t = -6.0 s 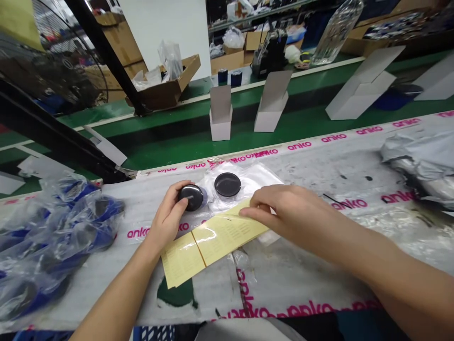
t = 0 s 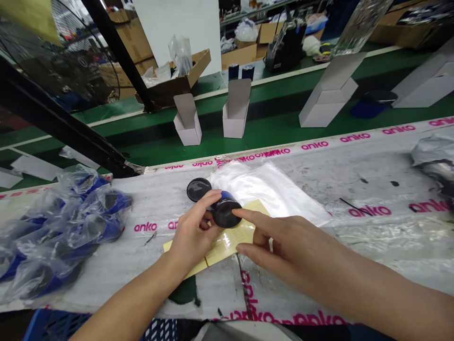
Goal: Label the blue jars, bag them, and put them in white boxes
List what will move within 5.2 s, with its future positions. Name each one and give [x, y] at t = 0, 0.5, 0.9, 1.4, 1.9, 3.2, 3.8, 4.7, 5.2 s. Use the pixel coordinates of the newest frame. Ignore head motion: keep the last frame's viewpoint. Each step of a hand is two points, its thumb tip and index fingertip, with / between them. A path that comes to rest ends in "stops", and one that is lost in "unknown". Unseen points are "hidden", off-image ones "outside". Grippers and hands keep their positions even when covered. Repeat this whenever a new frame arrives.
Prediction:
blue jar with black lid: [226, 210] [226, 210] [227, 210] [226, 210] [226, 210] [222, 206] [227, 194] [223, 193] [223, 193]
clear plastic bag: hidden hidden hidden hidden hidden [289, 196] [281, 197] [238, 209] [247, 234]
left hand: [216, 223]/[223, 199] [220, 223]/[223, 198] [222, 223]/[224, 199] [222, 223]/[225, 198] [220, 224]/[223, 199] [224, 217]/[217, 189] [216, 203]/[221, 190] [227, 208]/[238, 205] [237, 221]/[236, 227]
right hand: [237, 241]/[226, 214] [237, 216]/[246, 216] [239, 214]/[241, 222] [237, 214]/[234, 223] [236, 213]/[233, 222] [268, 162]/[266, 168] [259, 181]/[263, 186] [244, 210]/[249, 225] [241, 218]/[223, 221]

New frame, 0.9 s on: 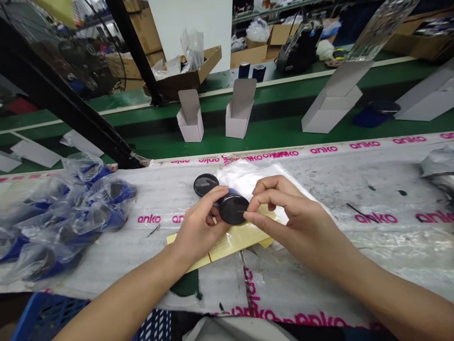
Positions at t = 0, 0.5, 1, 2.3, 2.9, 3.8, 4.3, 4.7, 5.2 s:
blue jar with black lid: [233, 207] [232, 207] [231, 207] [227, 203] [236, 190] [231, 189] stops
clear plastic bag: hidden hidden hidden [299, 197] [291, 197] [250, 205] [259, 230] [274, 242] [256, 214]
left hand: [228, 220]/[231, 195] [227, 220]/[233, 195] [225, 221]/[230, 196] [230, 214]/[225, 185] [227, 198]/[233, 185] [238, 204]/[252, 200] [249, 217]/[247, 222] [221, 235]/[209, 229] [223, 197]/[217, 208]
right hand: [249, 211]/[251, 219] [245, 211]/[242, 219] [244, 210]/[242, 219] [281, 162]/[278, 168] [269, 180]/[274, 185] [258, 206]/[261, 222] [253, 214]/[236, 216] [269, 193]/[273, 206] [241, 184]/[246, 182]

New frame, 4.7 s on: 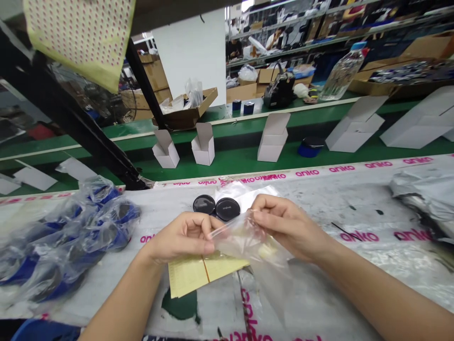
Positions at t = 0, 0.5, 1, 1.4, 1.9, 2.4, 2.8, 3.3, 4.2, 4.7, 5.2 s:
blue jar with black lid: [228, 209] [228, 209] [228, 209] [232, 215] [230, 215] [218, 215] [184, 205] [163, 194] [142, 153] hidden hidden
clear plastic bag: [259, 254] [250, 232] [243, 219] [238, 218] [232, 216] [206, 214] [179, 207] [159, 195] [138, 154] hidden hidden
bagged blue jar: [125, 211] [125, 211] [125, 211] [125, 211] [125, 211] [125, 211] [125, 211] [125, 211] [125, 211] [125, 211] [113, 216]
left hand: [216, 248]/[206, 245] [220, 216]/[216, 227] [214, 215]/[213, 215] [217, 219]/[225, 221] [225, 232]/[228, 200] [197, 201]/[204, 193] [171, 193]/[185, 193] [156, 189]/[169, 187] [167, 181]/[175, 186] [175, 186]/[177, 188] unknown
right hand: [253, 212]/[259, 223] [236, 205]/[240, 203] [231, 199]/[236, 199] [242, 228]/[222, 203] [229, 233]/[220, 203] [201, 225]/[194, 189] [171, 195]/[174, 199] [153, 182]/[151, 179] [139, 157]/[138, 151] [144, 164]/[138, 164] [132, 225]/[110, 222]

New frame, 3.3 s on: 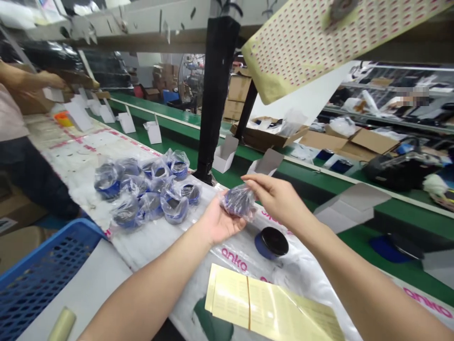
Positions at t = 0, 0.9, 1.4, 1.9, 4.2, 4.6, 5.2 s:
blue jar with black lid: [239, 201] [222, 148] hidden hidden hidden hidden hidden
clear plastic bag: [238, 201] [221, 150] hidden hidden hidden hidden hidden
bagged blue jar: [190, 193] [190, 193] [190, 193] [182, 189] [234, 156] stops
bagged blue jar: [175, 207] [175, 207] [175, 207] [175, 207] [208, 199] [229, 181] [297, 179]
left hand: [229, 190]/[246, 198] [244, 191]/[244, 198] [248, 199]/[245, 201] unknown
right hand: [243, 187]/[236, 182] [219, 151]/[219, 145] [223, 160]/[216, 157] [193, 206]/[179, 192] [201, 206]/[197, 179] [226, 188]/[223, 174] [290, 182]/[297, 178]

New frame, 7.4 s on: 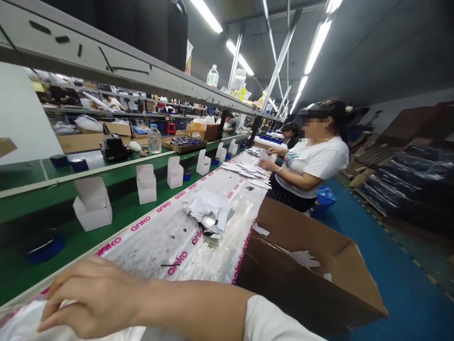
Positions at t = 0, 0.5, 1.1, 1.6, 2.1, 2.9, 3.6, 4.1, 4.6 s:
blue jar with black lid: outside outside outside outside outside hidden hidden outside [6, 239]
blue jar with black lid: [43, 245] [43, 245] [43, 245] [43, 245] [43, 245] [43, 245] [43, 245] outside outside
clear plastic bag: [46, 324] outside hidden hidden outside hidden hidden outside [3, 241]
right hand: [40, 330]/[50, 326] outside outside outside outside outside unknown

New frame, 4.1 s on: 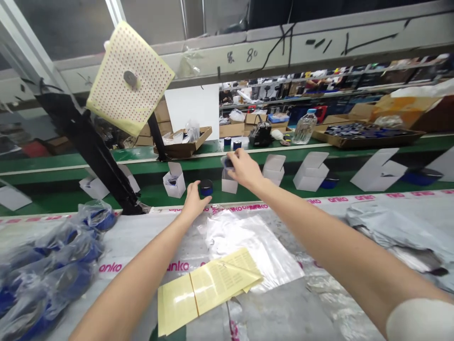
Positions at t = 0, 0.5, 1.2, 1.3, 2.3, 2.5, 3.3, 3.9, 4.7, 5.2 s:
blue jar with black lid: [229, 162] [229, 171] [218, 182] stops
blue jar with black lid: [205, 189] [202, 186] [206, 230] [208, 231] [206, 230] [206, 230] [206, 230] [207, 238] stops
yellow label sheet: [207, 287] [207, 287] [207, 287] [210, 286] [217, 291] [215, 290] [214, 283] [202, 284] stops
clear plastic bag: [229, 162] [229, 171] [218, 181] stops
left hand: [209, 198]/[203, 182] [212, 192]/[201, 177] [212, 244]/[203, 210] [215, 244]/[203, 211] [230, 280]/[235, 249] [228, 274]/[230, 260] [231, 278]/[232, 275] [215, 248]/[207, 226] [214, 246]/[212, 227] [213, 246]/[212, 227]
right hand: [231, 169]/[228, 155] [226, 180]/[225, 173] [222, 232]/[226, 233] [224, 268]/[225, 255] [240, 280]/[236, 276] [239, 272]/[239, 282] [230, 256]/[238, 262] [214, 244]/[212, 246] [213, 243]/[209, 244] [214, 244]/[210, 242]

